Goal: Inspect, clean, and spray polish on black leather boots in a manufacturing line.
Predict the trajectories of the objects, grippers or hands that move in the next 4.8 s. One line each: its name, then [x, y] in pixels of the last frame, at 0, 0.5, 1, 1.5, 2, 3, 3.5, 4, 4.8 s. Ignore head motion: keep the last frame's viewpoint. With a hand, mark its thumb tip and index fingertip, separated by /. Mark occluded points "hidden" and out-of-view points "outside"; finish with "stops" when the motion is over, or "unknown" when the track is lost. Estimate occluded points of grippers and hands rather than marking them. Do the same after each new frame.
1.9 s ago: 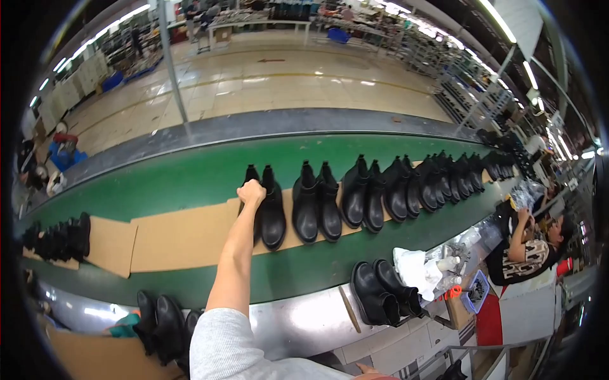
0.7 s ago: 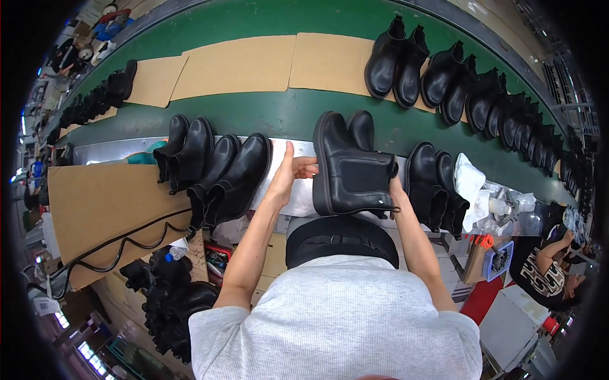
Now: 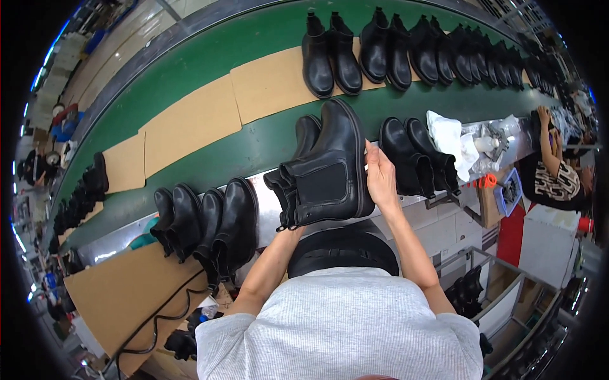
black leather ankle boot: [303, 142] [314, 160] [298, 182] [305, 178] [290, 126] [299, 183] [300, 172] [481, 262] [481, 319]
black leather ankle boot: [331, 171] [363, 160] [374, 164] [351, 145] [324, 111] [329, 166] [336, 158] [518, 225] [496, 310]
left hand: [302, 177]/[323, 173] [296, 157]/[318, 153] [286, 159]/[309, 157] [277, 166]/[278, 151] [271, 145]/[284, 148] [283, 186]/[296, 184] [286, 170]/[312, 169] [359, 192]/[388, 185] [478, 247]/[473, 248]
right hand: [372, 148]/[366, 143] [384, 166]/[381, 150] [374, 145]/[358, 147] [363, 131]/[365, 126] [355, 118]/[343, 128] [343, 166]/[332, 170] [326, 201]/[330, 188] [483, 283]/[497, 274] [489, 329]/[487, 328]

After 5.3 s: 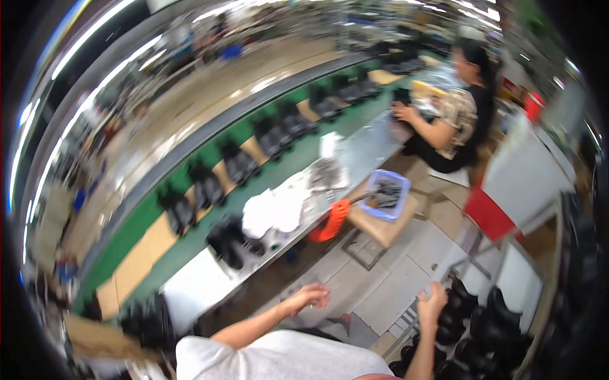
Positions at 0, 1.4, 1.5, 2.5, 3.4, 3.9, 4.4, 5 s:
black leather ankle boot: hidden [161, 246] [160, 251] [178, 277] [170, 286] [178, 294] [169, 276] [154, 263]
black leather ankle boot: hidden [156, 224] [154, 229] [183, 257] [165, 270] [173, 258] [180, 256] [159, 249]
left hand: [325, 293]/[328, 294] [203, 307]/[183, 303] [198, 305]/[183, 304] [143, 274]/[163, 275] [161, 287]/[174, 277] [165, 294]/[176, 287] [145, 281]/[160, 276] [141, 272]/[152, 267]
right hand: [421, 296]/[431, 285] [166, 238]/[164, 234] [166, 242]/[164, 239] [200, 271]/[202, 283] [167, 261]/[177, 258] [175, 244]/[171, 256] [180, 248]/[194, 249] [169, 245]/[168, 252]

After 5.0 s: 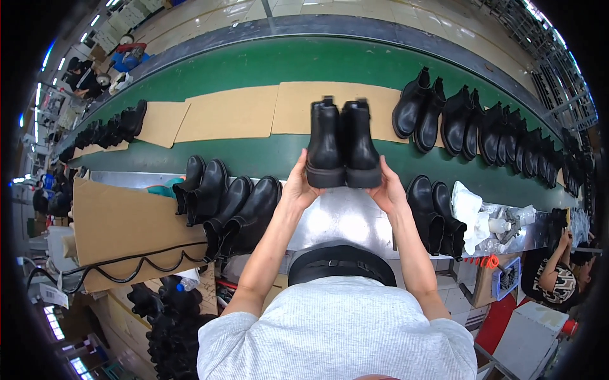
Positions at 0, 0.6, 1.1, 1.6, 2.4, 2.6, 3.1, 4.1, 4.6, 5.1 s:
black leather ankle boot: [324, 147] [323, 174] [312, 206] [296, 208] [307, 187] [306, 198] [199, 99] [154, 119] stops
black leather ankle boot: [361, 147] [354, 172] [352, 205] [385, 202] [341, 199] [345, 195] [221, 105] [168, 113] stops
black leather ankle boot: [189, 182] [189, 182] [189, 182] [189, 182] [189, 182] [189, 182] [189, 182] [189, 182] [183, 147] [313, 199]
black leather ankle boot: [209, 191] [209, 191] [209, 191] [209, 191] [209, 191] [209, 191] [209, 191] [209, 191] [207, 161] [352, 194]
left hand: [302, 151]/[320, 153] [303, 177]/[318, 177] [322, 194]/[291, 170] [293, 175]/[311, 169] [321, 207]/[307, 200] [324, 233]/[319, 228] [194, 119]/[195, 115] [205, 193]/[186, 178] [193, 180]/[195, 170] [328, 213]/[324, 210]
right hand: [382, 157]/[368, 160] [378, 174]/[362, 178] [340, 190]/[361, 173] [376, 173]/[355, 172] [350, 197]/[350, 200] [352, 199]/[350, 205] [362, 219]/[372, 197] [358, 236]/[373, 201] [344, 213]/[354, 187] [360, 194]/[363, 190]

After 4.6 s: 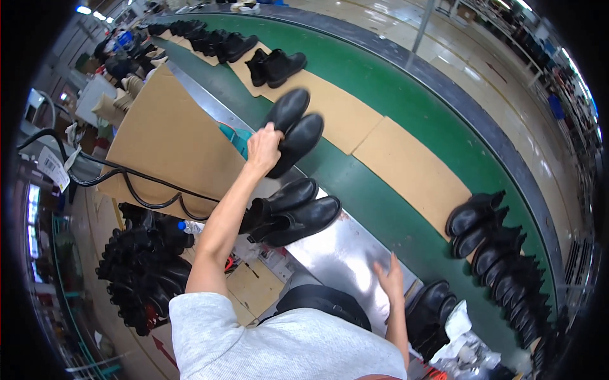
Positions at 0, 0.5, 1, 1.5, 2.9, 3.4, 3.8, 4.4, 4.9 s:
black leather ankle boot: [285, 112] [364, 246] [352, 253] [377, 265] [360, 238] [371, 252] [383, 232] [396, 207] [350, 239]
black leather ankle boot: [299, 142] [386, 256] [376, 258] [399, 255] [406, 264] [407, 261] [414, 248] [422, 222] [381, 261]
left hand: [273, 149]/[282, 141] [370, 266]/[366, 259] [336, 230]/[343, 245] [362, 223]/[371, 239] [376, 244]/[384, 236] [361, 248]/[378, 217] [369, 225]/[381, 226] [370, 214]/[378, 222] [365, 238]/[349, 210]
right hand: [373, 268]/[394, 252] [395, 262]/[397, 258] [393, 256]/[385, 259] [403, 267]/[388, 262] [402, 258]/[407, 248] [422, 261]/[432, 253] [423, 263]/[413, 256] [426, 252]/[419, 248] [389, 258]/[395, 255]

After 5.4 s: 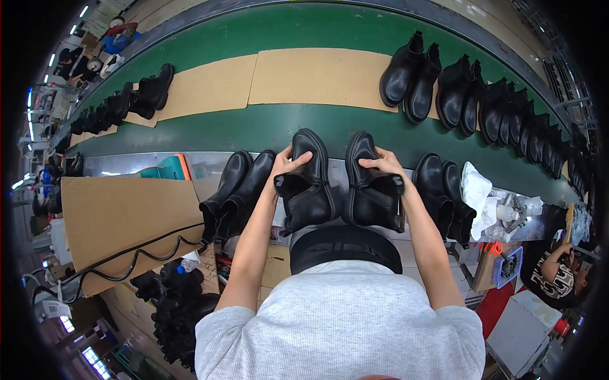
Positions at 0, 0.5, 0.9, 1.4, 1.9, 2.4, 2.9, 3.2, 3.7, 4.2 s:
black leather ankle boot: [306, 185] [308, 201] [309, 201] [330, 194] [329, 141] [325, 138] [314, 166] [309, 167] [195, 75] [165, 85]
black leather ankle boot: [371, 187] [376, 199] [377, 201] [379, 188] [383, 140] [376, 140] [346, 175] [344, 174] [220, 84] [179, 82]
left hand: [307, 154]/[304, 149] [318, 165]/[321, 158] [310, 158]/[326, 164] [308, 207]/[299, 175] [319, 161]/[286, 156] [313, 161]/[286, 158] [312, 188]/[307, 176] [325, 191]/[319, 181] [193, 93]/[197, 86] [185, 109]/[166, 100]
right hand: [359, 162]/[361, 153] [363, 168]/[356, 166] [367, 167]/[354, 171] [385, 186]/[365, 182] [400, 144]/[389, 140] [392, 143]/[385, 138] [358, 185]/[352, 178] [349, 193]/[353, 179] [353, 210]/[359, 178] [356, 221]/[362, 185]

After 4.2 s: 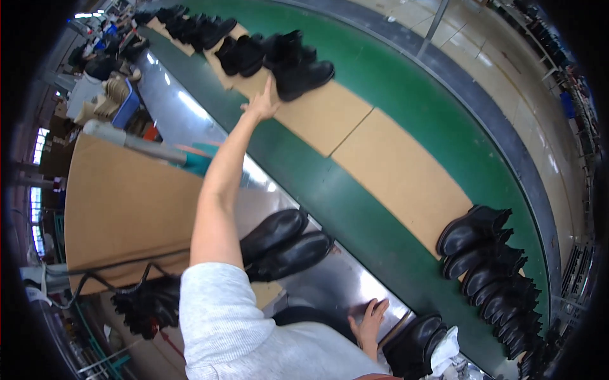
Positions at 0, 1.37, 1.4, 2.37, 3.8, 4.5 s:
black leather ankle boot: [273, 233] [320, 267] [322, 267] [349, 257] [362, 279] [377, 292]
black leather ankle boot: [293, 255] [355, 266] [357, 267] [370, 301] [402, 299] [415, 301]
left hand: [276, 106]/[264, 79] [295, 256]/[300, 259] [299, 258]/[305, 263] [338, 262]/[356, 268] [350, 283]/[363, 276] [358, 268]/[378, 262]
right hand: [349, 320]/[375, 299] [372, 267]/[375, 259] [371, 266]/[378, 259] [409, 306]/[398, 294] [417, 304]/[415, 292] [425, 304]/[413, 294]

